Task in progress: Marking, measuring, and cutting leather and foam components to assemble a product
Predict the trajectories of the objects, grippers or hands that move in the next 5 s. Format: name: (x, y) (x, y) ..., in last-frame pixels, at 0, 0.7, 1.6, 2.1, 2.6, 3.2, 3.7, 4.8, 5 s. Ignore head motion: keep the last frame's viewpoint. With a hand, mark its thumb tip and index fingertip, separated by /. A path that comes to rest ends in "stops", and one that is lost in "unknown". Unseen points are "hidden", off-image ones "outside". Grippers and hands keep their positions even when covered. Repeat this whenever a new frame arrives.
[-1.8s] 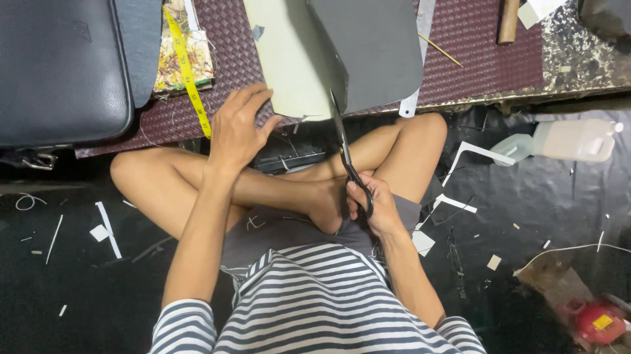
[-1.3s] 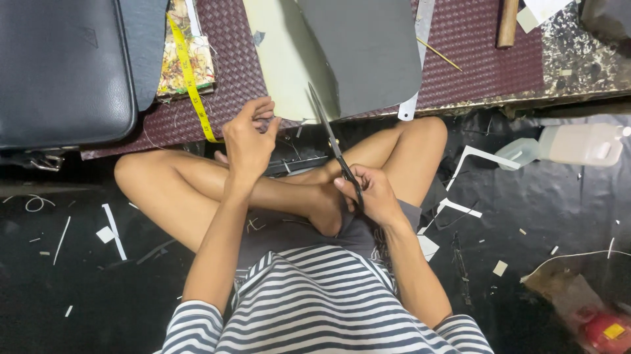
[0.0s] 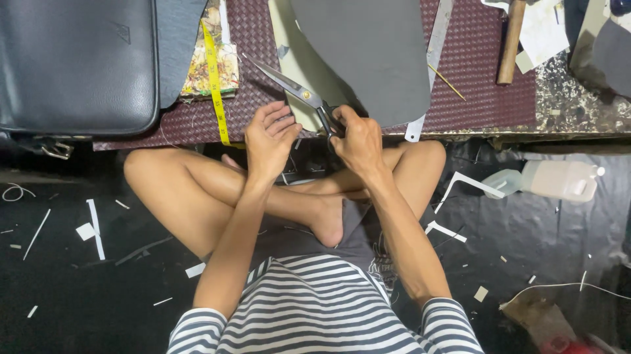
black-handled metal scissors: (307, 95) (315, 91) (342, 80) (357, 86) (366, 133) (359, 170) (349, 201) stops
dark gray leather panel with cream foam layer: (353, 57) (356, 54) (351, 57) (353, 56) (357, 64) (356, 64) (355, 69) (357, 73) (358, 74)
left hand: (301, 128)/(280, 104) (323, 139)/(289, 100) (322, 135)/(302, 102) (322, 129)/(324, 122) (326, 129)/(331, 136) (333, 138)/(328, 140) (333, 140)/(326, 143) (337, 135)/(333, 133) (338, 139)/(328, 142)
right hand: (334, 136)/(336, 119) (331, 133)/(337, 119) (327, 128)/(338, 118) (346, 133)/(354, 124) (359, 174)/(366, 170) (361, 204)/(358, 211) (363, 229)/(352, 241) (359, 227)/(344, 240) (361, 227)/(345, 240)

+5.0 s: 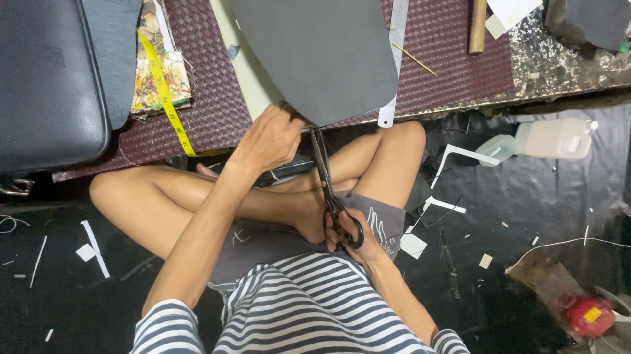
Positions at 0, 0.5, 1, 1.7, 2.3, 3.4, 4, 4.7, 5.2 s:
black-handled metal scissors: (326, 183) (321, 180) (319, 182) (316, 182) (318, 181) (321, 183) (328, 176) (325, 175) (326, 169)
left hand: (304, 124)/(295, 128) (304, 126)/(294, 126) (299, 122)/(289, 127) (296, 118)/(288, 124) (299, 121)/(289, 122) (297, 121)/(287, 122) (299, 124)/(287, 130) (310, 86)/(271, 57) (316, 78)/(277, 9)
right hand: (341, 209)/(328, 223) (326, 215)/(323, 227) (322, 218)/(322, 228) (324, 212)/(319, 229) (330, 210)/(321, 228) (328, 212)/(323, 230) (335, 206)/(336, 224) (327, 205)/(330, 219) (331, 203)/(337, 217)

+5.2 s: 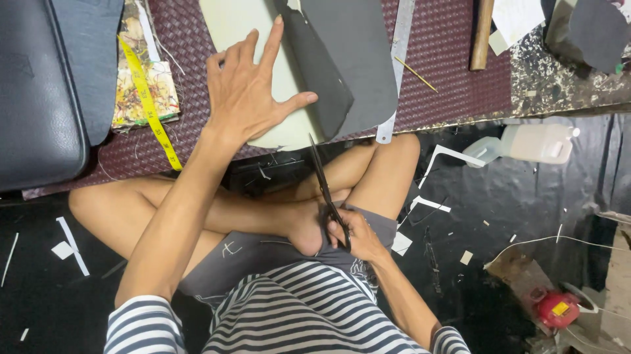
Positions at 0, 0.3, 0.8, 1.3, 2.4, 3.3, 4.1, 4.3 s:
black-handled metal scissors: (323, 187) (326, 193) (327, 190) (326, 183) (321, 170) (316, 153) (311, 129) (311, 131)
left hand: (317, 98)/(278, 22) (316, 93)/(279, 15) (318, 94)/(278, 13) (317, 94)/(278, 12) (313, 89)/(271, 7) (301, 43)/outside (251, 37)/outside (270, 23)/outside
right hand: (327, 224)/(332, 237) (326, 229)/(330, 239) (329, 228)/(337, 242) (331, 220)/(338, 241) (324, 204)/(333, 226) (317, 182)/(324, 203) (308, 161)/(320, 188) (308, 163)/(319, 190)

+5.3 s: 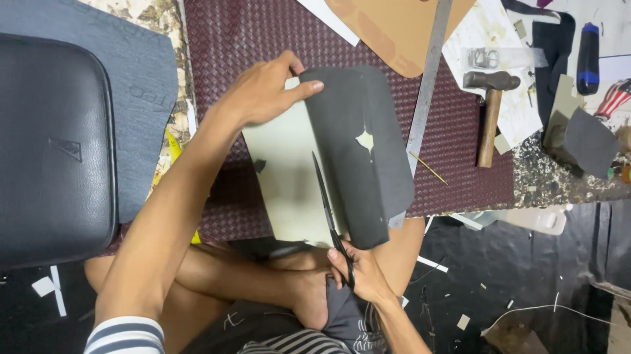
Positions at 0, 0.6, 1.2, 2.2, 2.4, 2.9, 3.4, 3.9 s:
black-handled metal scissors: (329, 216) (326, 279) (328, 266) (326, 255) (324, 245) (323, 237) stops
dark gray leather panel with cream foam layer: (329, 157) (330, 218) (329, 217) (330, 214) (331, 212) (335, 215) stops
left hand: (315, 88)/(296, 72) (311, 175)/(296, 152) (315, 177)/(303, 157) (317, 177)/(306, 157) (316, 177)/(305, 156) (309, 155)/(306, 166) (294, 142)/(314, 160) (284, 138)/(312, 146)
right hand: (331, 251)/(335, 271) (332, 313)/(333, 330) (331, 305)/(338, 318) (324, 294)/(337, 311) (320, 286)/(331, 301) (320, 276)/(336, 297) (317, 269)/(335, 294) (319, 265)/(334, 294)

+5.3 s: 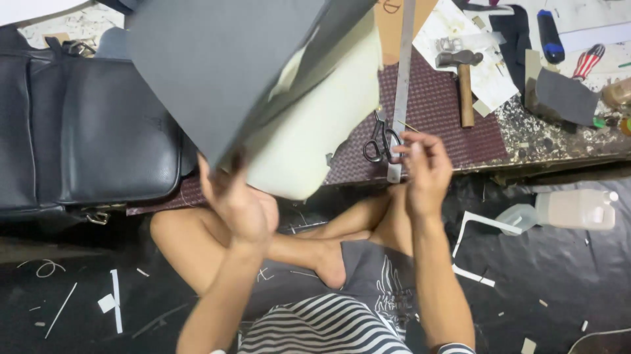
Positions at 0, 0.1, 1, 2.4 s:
dark gray leather panel with cream foam layer: (266, 79) (295, 99) (317, 97) (309, 100)
left hand: (250, 161)/(215, 141) (290, 191)/(251, 174) (284, 140)/(284, 136) (291, 148)/(290, 115)
right hand: (416, 143)/(409, 137) (364, 168)/(365, 161) (308, 146)/(299, 141) (302, 160)/(302, 154)

